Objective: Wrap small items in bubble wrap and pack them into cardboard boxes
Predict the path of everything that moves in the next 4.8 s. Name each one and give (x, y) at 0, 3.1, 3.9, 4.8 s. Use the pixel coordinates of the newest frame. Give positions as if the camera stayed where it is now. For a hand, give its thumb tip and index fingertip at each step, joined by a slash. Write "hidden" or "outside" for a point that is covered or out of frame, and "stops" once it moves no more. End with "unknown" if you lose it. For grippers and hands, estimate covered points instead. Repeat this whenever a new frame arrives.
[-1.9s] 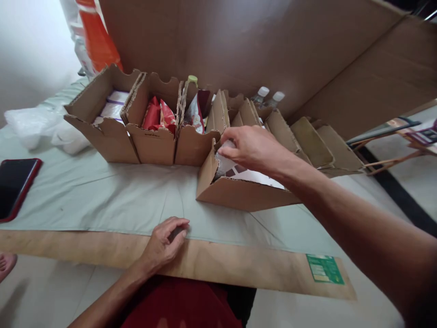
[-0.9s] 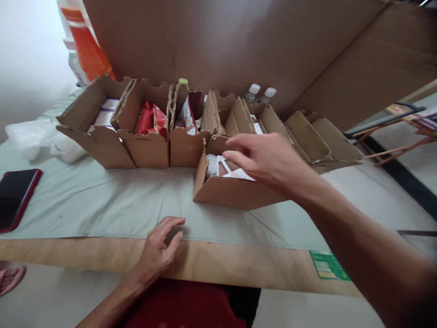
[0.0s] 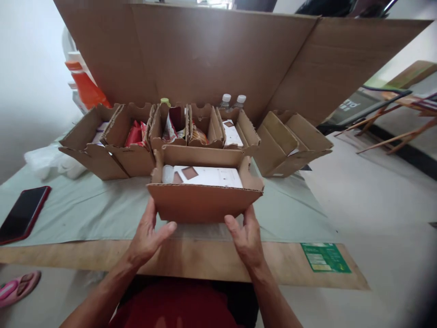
cardboard box holding a white carton: (203, 187) (297, 180) (213, 126) (213, 126)
cardboard box holding a white carton: (236, 135) (236, 135) (236, 135) (292, 235)
piece of bubble wrap: (168, 174) (279, 205) hidden hidden
white carton with brown squares: (231, 135) (231, 135) (231, 135) (279, 221)
left hand: (173, 220)/(166, 190) (266, 239)/(273, 218) (249, 211)/(251, 190) (214, 230)/(214, 204)
right hand: (227, 212)/(235, 189) (295, 179)/(289, 175) (285, 182)/(280, 184) (367, 272)/(357, 255)

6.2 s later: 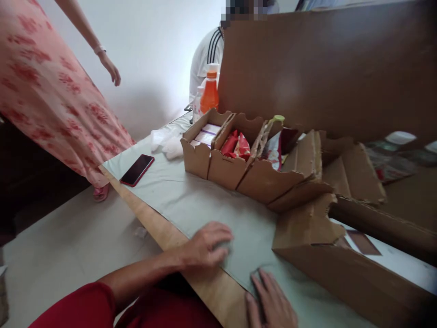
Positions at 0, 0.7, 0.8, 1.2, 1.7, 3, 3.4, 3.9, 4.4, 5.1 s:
piece of bubble wrap: (167, 139) (167, 139) (165, 141) (166, 143) (199, 212) (283, 298) (269, 287) (273, 292) (311, 327) (263, 287)
left hand: (223, 248)/(234, 239) (167, 150)/(169, 149) (165, 151)/(167, 150) (161, 151)/(162, 150) (190, 223)/(189, 223) (231, 262)/(253, 249) (228, 275)/(242, 252) (216, 243)/(225, 229) (237, 279)/(247, 273) (245, 274)/(247, 245)

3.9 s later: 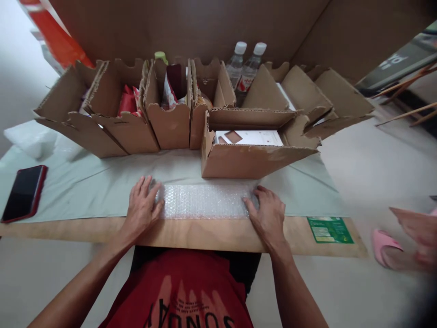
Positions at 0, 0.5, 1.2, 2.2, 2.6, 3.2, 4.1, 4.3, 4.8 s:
piece of bubble wrap: (206, 200) (223, 202) (197, 202) (194, 220) (190, 225) (192, 229) (183, 192) (181, 193) (180, 195)
left hand: (161, 198)/(163, 184) (182, 210)/(187, 201) (187, 203)/(184, 183) (172, 202)/(179, 195) (177, 227)/(182, 217) (170, 194)/(172, 195) (176, 210)/(180, 201) (177, 217)/(181, 205) (178, 210)/(180, 197)
right hand: (246, 195)/(249, 193) (260, 201)/(273, 187) (224, 197)/(228, 189) (218, 231)/(220, 227) (222, 246)/(212, 239) (214, 252)/(205, 251) (197, 216)/(192, 209) (195, 216)/(189, 212) (194, 211)/(189, 202)

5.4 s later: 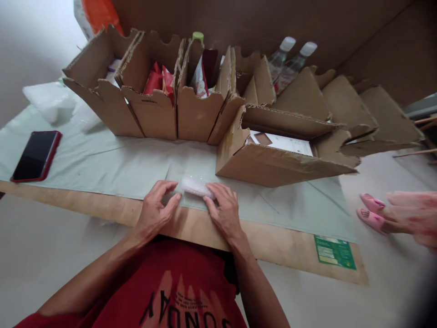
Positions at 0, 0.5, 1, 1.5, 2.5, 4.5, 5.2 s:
cardboard box holding a white carton: (281, 149) (281, 149) (281, 149) (281, 149) (281, 149) (281, 154) (381, 158)
piece of bubble wrap: (197, 188) (208, 210) (240, 206) (243, 175) (276, 133) (229, 139) (278, 135)
white carton with brown squares: (281, 143) (281, 143) (281, 143) (268, 147) hidden (291, 148) (369, 151)
left hand: (180, 193)/(179, 185) (207, 211)/(204, 204) (231, 205)/(234, 198) (230, 176)/(242, 174) (256, 154)/(263, 134) (241, 177)/(226, 140) (278, 192)/(255, 133)
right hand: (205, 195)/(202, 186) (218, 224)/(214, 200) (310, 202)/(295, 185) (271, 137)/(260, 146) (287, 134)/(282, 130) (320, 186)/(312, 179) (404, 203)/(387, 175)

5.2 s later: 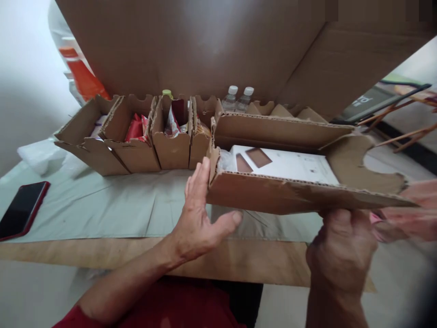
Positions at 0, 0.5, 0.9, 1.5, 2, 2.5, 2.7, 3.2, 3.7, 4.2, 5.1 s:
cardboard box holding a white carton: (287, 171) (234, 191) (244, 198) (263, 189) (252, 165) (240, 123) stops
cardboard box holding an orange snack packet: (205, 126) (205, 126) (205, 126) (205, 126) (205, 126) (205, 126) (207, 128) (222, 167) (245, 211) (215, 170) (216, 167)
piece of bubble wrap: (226, 161) (195, 182) (204, 187) (240, 156) (240, 137) hidden hidden hidden hidden hidden hidden
white carton with brown squares: (283, 166) (238, 183) (253, 194) (272, 183) (257, 160) (238, 130) stops
left hand: (231, 208)/(207, 163) (203, 209)/(188, 181) (201, 216)/(191, 194) (236, 195)/(225, 174) (234, 202)/(228, 183) (230, 201)/(226, 185) (230, 202)/(227, 185) (180, 214)/(177, 200) (200, 218)/(188, 192) (186, 204)/(173, 181) (185, 206)/(173, 179)
right hand: (320, 200)/(311, 180) (261, 217)/(265, 202) (272, 231)/(272, 205) (266, 224)/(281, 215) (250, 192)/(261, 193) (239, 168)/(240, 174) (221, 155)/(221, 139) (237, 203)/(228, 203) (270, 257)/(276, 235) (236, 188)/(237, 181) (230, 200)/(235, 189)

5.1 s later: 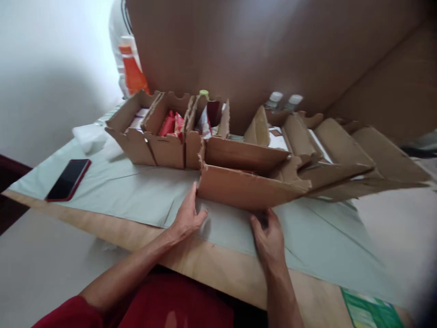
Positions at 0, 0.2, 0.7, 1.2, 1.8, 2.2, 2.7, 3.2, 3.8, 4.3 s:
piece of bubble wrap: (87, 137) (87, 137) (87, 137) (67, 127) (191, 239) (213, 239) (221, 234) (218, 230) (223, 233) (243, 244)
left hand: (205, 209)/(197, 180) (194, 234)/(196, 203) (99, 158)/(101, 151) (74, 128)/(74, 125) (181, 233)/(189, 231) (201, 234)/(192, 233) (188, 211)/(192, 195) (197, 233)/(206, 222) (196, 238)/(199, 228) (200, 223)/(203, 224)
right hand: (253, 215)/(260, 205) (235, 236)/(239, 224) (176, 231)/(169, 223) (179, 228)/(173, 222) (200, 236)/(198, 218) (235, 233)/(228, 224) (260, 243)/(271, 231) (233, 237)/(230, 224) (260, 250)/(249, 244) (334, 274)/(315, 261)

